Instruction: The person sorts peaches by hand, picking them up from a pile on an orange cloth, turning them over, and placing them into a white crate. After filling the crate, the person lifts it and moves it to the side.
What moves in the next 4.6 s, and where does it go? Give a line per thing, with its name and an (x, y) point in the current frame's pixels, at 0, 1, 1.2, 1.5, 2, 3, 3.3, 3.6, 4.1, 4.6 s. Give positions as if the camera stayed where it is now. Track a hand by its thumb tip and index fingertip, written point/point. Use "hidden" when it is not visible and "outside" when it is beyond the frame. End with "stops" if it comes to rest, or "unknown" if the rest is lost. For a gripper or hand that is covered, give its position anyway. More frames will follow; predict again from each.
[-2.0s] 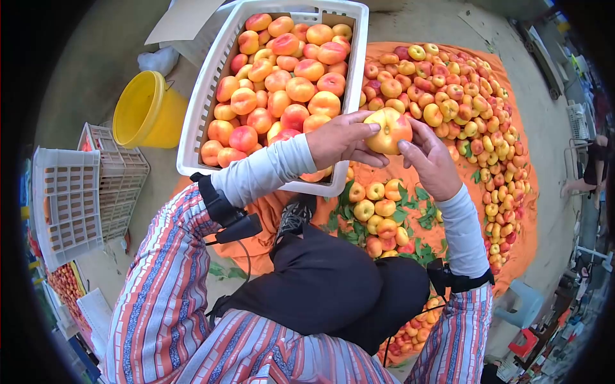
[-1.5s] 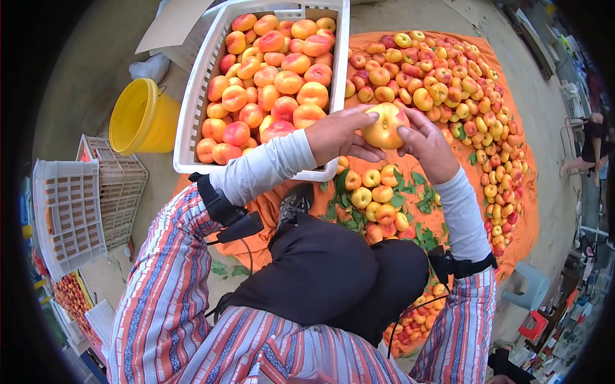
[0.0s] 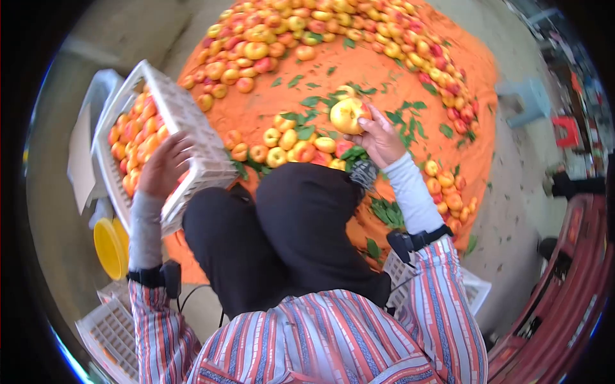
yellow flat peach: (349, 116) (348, 95) stops
yellow-orange peach: (285, 121) (285, 121) (285, 121) (281, 121) (282, 107) (118, 163) (116, 171) stops
orange-red peach: (304, 152) (304, 152) (304, 152) (304, 152) (304, 152) hidden hidden hidden (304, 152) (264, 137)
left hand: (166, 142)/(186, 133) (150, 157)/(163, 148) (147, 164)/(158, 156) (141, 171)/(152, 162) (134, 179)/(144, 169) (121, 195)/(107, 190) (128, 214)/(109, 214) (129, 214)/(113, 210) (119, 216)/(111, 213) (128, 223)/(123, 215)
right hand: (363, 119)/(355, 102) (361, 122)/(360, 121) (284, 132)/(280, 126) (284, 129)/(283, 108) (280, 98)/(277, 101) (123, 176)/(106, 158) (118, 177)/(108, 164) (123, 134)/(123, 122) (303, 155)/(307, 137) (271, 122)/(253, 133)

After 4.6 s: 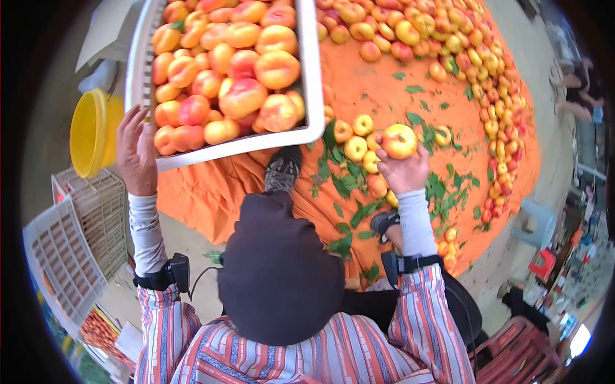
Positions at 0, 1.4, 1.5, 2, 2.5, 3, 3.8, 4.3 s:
orange-red peach: (399, 141) (221, 81) (221, 83) (218, 82) stops
orange blushed peach: (377, 185) (377, 185) (377, 185) (377, 185) (377, 185) (360, 124) (221, 66) (211, 63)
left hand: (148, 126)/(146, 108) (211, 102)/(219, 62) (213, 102)/(220, 61) (234, 108)/(239, 87) (205, 99)/(214, 84) (278, 118)/(299, 122) (211, 70)/(214, 52) (208, 85)/(194, 53)
right hand: (422, 139)/(394, 130) (393, 84)/(400, 75) (404, 127)/(412, 119) (378, 172)/(388, 170) (372, 186)/(382, 183) (344, 150)/(383, 101) (227, 91)/(216, 32) (220, 82)/(212, 40)

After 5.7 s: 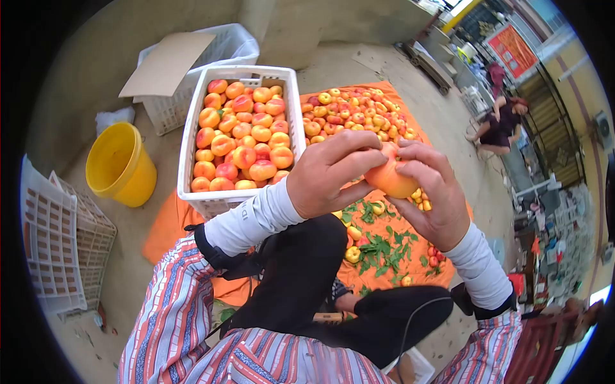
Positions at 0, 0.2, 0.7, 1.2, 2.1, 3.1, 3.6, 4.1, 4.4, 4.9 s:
orange blushed peach: (392, 171) (451, 198) (429, 221) (406, 293) hidden hidden hidden hidden hidden hidden
red-orange peach: (345, 241) (345, 241) (345, 241) (345, 241) (344, 239) (317, 174) (275, 133) (248, 123) (232, 137) hidden
left hand: (368, 182)/(384, 156) (423, 205)/(449, 179) (306, 153)/(311, 139) (243, 157)/(241, 149) (249, 177)/(251, 170) (315, 155)/(320, 166) (225, 144)/(223, 137) (219, 160)/(226, 138) (220, 162)/(221, 142) (239, 141)/(239, 120)
right hand: (394, 195)/(403, 165) (444, 217)/(460, 178) (434, 224)/(431, 214) (410, 291)/(408, 296) (342, 245)/(352, 232) (314, 184)/(314, 149) (273, 141)/(275, 119) (245, 129)/(247, 110) (240, 140)/(232, 122) (334, 138)/(334, 130)

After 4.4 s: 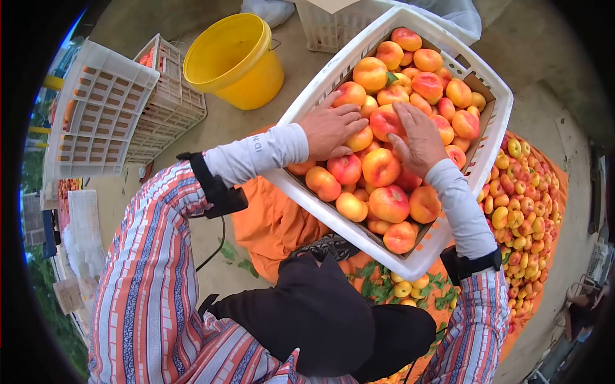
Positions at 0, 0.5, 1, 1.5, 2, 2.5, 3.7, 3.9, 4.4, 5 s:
yellow peach: (420, 279) (420, 279) (419, 279) (445, 283) (480, 150) (405, 69) hidden hidden hidden hidden
orange peach: (416, 219) (416, 219) (416, 219) (416, 219) hidden hidden (416, 218) (419, 215) (511, 194) (449, 106)
left hand: (346, 147)/(366, 122) (392, 135)/(410, 109) (397, 137)/(418, 113) (395, 137)/(414, 109) (394, 134)/(403, 99) (374, 74)/(384, 54) (409, 87)/(416, 59) (411, 89)/(418, 60) (406, 89)/(415, 64) (439, 106)/(453, 90)
right hand: (392, 138)/(399, 105) (495, 241)/(505, 230) (417, 288)/(430, 279) (459, 288)/(450, 277) (488, 160)/(488, 132) (420, 87)/(421, 63) (413, 227)/(426, 219) (413, 216)/(424, 210) (524, 193)/(512, 172) (491, 140)/(500, 125)

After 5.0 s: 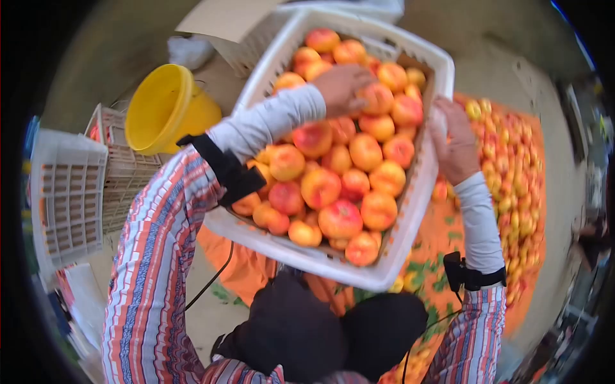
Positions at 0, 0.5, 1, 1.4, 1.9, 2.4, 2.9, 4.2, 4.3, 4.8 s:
orange flat peach: hidden (388, 253) (417, 255) (458, 219) (417, 75) hidden hidden (420, 76) stops
yellow peach: (388, 270) (388, 270) (388, 270) (388, 270) (388, 270) (388, 270) (386, 267) (390, 55) (390, 56) hidden
left hand: (365, 103)/(376, 80) (372, 128)/(378, 92) (379, 130)/(387, 95) (382, 122)/(387, 84) (383, 123)/(388, 85) (370, 127)/(377, 90) (373, 133)/(382, 94) (391, 67)/(396, 43) (387, 69)/(392, 46) (383, 71)/(383, 57)
right hand: (430, 122)/(437, 102) (385, 267)/(394, 255) (432, 254)/(417, 245) (472, 215)/(462, 200) (423, 70)/(431, 65) (457, 237)/(460, 234) (380, 273)/(394, 257) (466, 234)/(457, 222) (462, 250)/(454, 242) (416, 307)/(419, 304)

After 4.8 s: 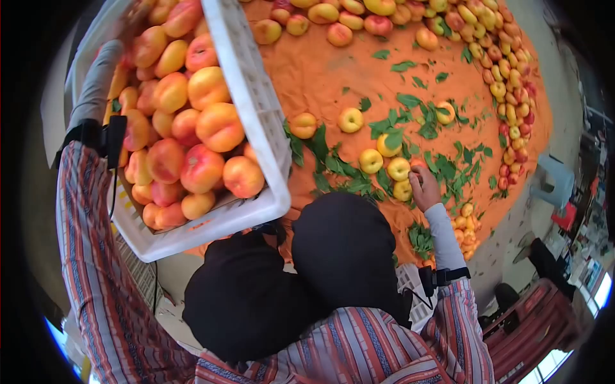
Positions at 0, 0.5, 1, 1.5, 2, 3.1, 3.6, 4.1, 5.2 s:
yellow and red peach: (371, 160) (372, 157) (382, 137) (271, 124) (128, 35) hidden (148, 46) stops
red peach: (417, 167) (417, 167) (417, 167) (417, 167) (417, 167) (417, 167) (432, 160) (249, 28) (113, 93)
left hand: (158, 11)/(152, 2) (113, 34)/(113, 19) (122, 109)/(126, 74) (264, 183)/(244, 85) (140, 43)/(113, 25) (137, 11)/(138, 2) (80, 124)/(81, 106) (95, 160)/(75, 151) (113, 106)/(98, 82)
right hand: (411, 175)/(413, 169) (367, 167)/(379, 151) (400, 139)/(383, 131) (276, 103)/(263, 101) (328, 108)/(318, 84) (433, 181)/(437, 176) (440, 162)/(430, 151) (233, 20)/(245, 10) (142, 59)/(120, 39)

